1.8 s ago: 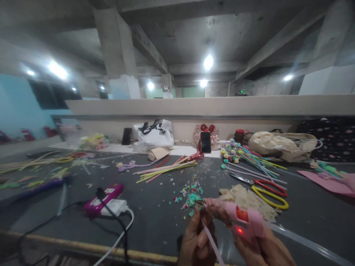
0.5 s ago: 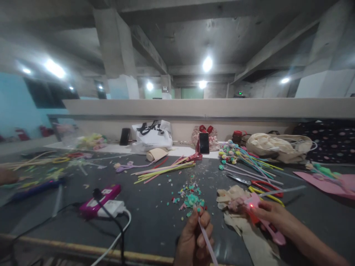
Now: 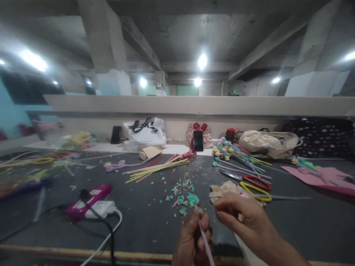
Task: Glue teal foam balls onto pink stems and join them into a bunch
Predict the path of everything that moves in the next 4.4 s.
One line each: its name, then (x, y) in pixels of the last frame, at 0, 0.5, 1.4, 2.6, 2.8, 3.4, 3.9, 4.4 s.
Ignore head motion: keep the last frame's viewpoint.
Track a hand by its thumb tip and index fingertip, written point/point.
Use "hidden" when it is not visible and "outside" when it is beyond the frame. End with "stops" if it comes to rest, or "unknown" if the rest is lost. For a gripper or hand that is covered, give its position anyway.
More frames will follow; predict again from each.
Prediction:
pink stem with teal foam ball: (202, 229) (204, 231) (209, 230) (207, 237) (208, 239) (207, 238) (209, 236) (210, 236)
left hand: (197, 209)/(204, 222) (201, 211)/(208, 227) (211, 217)/(215, 230) (214, 223)/(213, 239) (214, 224)/(214, 239) (214, 224)/(215, 237) (215, 224)/(216, 238) (216, 227)/(217, 240)
right hand: (220, 216)/(217, 216) (209, 214)/(206, 219) (216, 204)/(216, 208) (213, 208)/(219, 214) (215, 209)/(221, 215) (218, 200)/(211, 203) (221, 219)/(209, 207) (216, 220)/(208, 215)

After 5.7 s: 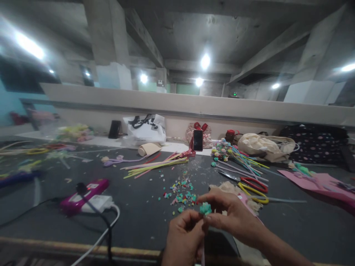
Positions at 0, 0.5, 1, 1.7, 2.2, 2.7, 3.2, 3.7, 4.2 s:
pink stem with teal foam ball: (204, 228) (204, 227) (196, 224) (199, 227) (194, 228) (198, 231) (195, 228) (196, 229) (198, 226)
left hand: (210, 215)/(203, 230) (208, 216)/(204, 228) (199, 214)/(200, 222) (206, 217)/(205, 235) (199, 218)/(197, 230) (203, 223)/(202, 235) (198, 217)/(201, 230) (199, 217)/(201, 230) (201, 218)/(200, 233)
right hand: (206, 221)/(198, 204) (208, 219)/(200, 196) (206, 217)/(197, 195) (201, 224)/(195, 215) (210, 221)/(195, 199) (204, 230)/(194, 217) (202, 228)/(190, 204) (202, 222)/(192, 208) (203, 220)/(194, 207)

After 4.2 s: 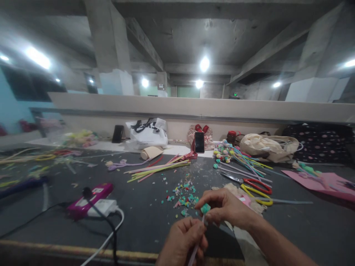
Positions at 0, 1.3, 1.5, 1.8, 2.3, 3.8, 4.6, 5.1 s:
pink stem with teal foam ball: (201, 229) (201, 229) (201, 229) (202, 230) (202, 228) (198, 226) (196, 229) (193, 228)
pink hot glue gun: (245, 199) (245, 199) (245, 199) (245, 199) (245, 199) (245, 199) (247, 206) (246, 207)
left hand: (204, 220)/(204, 235) (203, 223)/(204, 235) (203, 223)/(204, 235) (204, 221)/(204, 234) (205, 219)/(205, 232) (201, 218)/(201, 232) (200, 216)/(198, 231) (197, 212)/(198, 220)
right hand: (206, 222)/(196, 209) (212, 225)/(198, 204) (212, 222)/(197, 206) (211, 228)/(198, 206) (209, 218)/(201, 212) (201, 213)/(194, 208) (247, 211)/(253, 216) (244, 210)/(253, 219)

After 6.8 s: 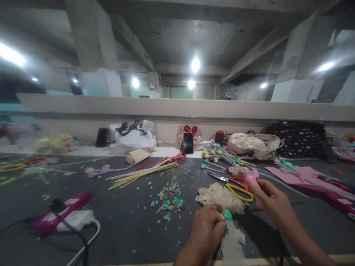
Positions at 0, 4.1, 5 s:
pink stem with teal foam ball: (226, 217) (177, 232) (177, 231)
left hand: (223, 225)/(229, 230) (178, 215)/(180, 231) (178, 215)/(180, 231)

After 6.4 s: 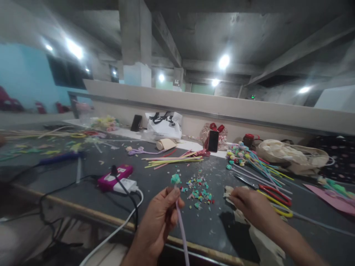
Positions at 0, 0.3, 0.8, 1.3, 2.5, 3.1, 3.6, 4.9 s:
pink stem with teal foam ball: (179, 214) (178, 210) (174, 207) (175, 206) (194, 212) (194, 214) (206, 218) (208, 220)
small foam piece: hidden hidden hidden hidden (205, 184) (210, 193) (210, 202) (210, 203)
left hand: (180, 189)/(178, 199) (179, 191)/(178, 203) (176, 188)/(174, 199) (177, 187)/(175, 199) (194, 190)/(194, 203) (193, 191)/(195, 204) (207, 200)/(208, 213) (208, 200)/(213, 221)
right hand: (232, 197)/(233, 203) (206, 185)/(201, 185) (203, 197)/(196, 199) (191, 188)/(187, 189) (207, 187)/(204, 187) (214, 198)/(212, 196) (213, 208)/(214, 211) (214, 201)/(211, 209)

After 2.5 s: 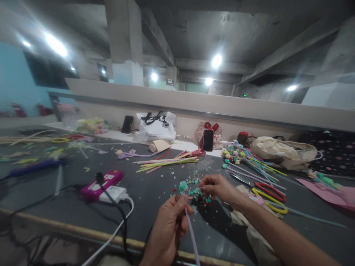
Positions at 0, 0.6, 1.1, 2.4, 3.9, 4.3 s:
pink stem with teal foam ball: (189, 219) (189, 222) (202, 224) (204, 226) (211, 222) (212, 222)
small foam piece: (200, 186) (206, 196) (206, 207) (205, 207) hidden hidden
left hand: (188, 195)/(189, 209) (188, 196)/(189, 210) (202, 204)/(204, 219) (204, 205)/(209, 227) (207, 231)/(210, 243) (208, 231)/(211, 242)
right hand: (202, 190)/(200, 189) (210, 201)/(208, 199) (209, 213)/(211, 216) (210, 206)/(207, 214) (220, 223)/(220, 229) (221, 222)/(222, 229)

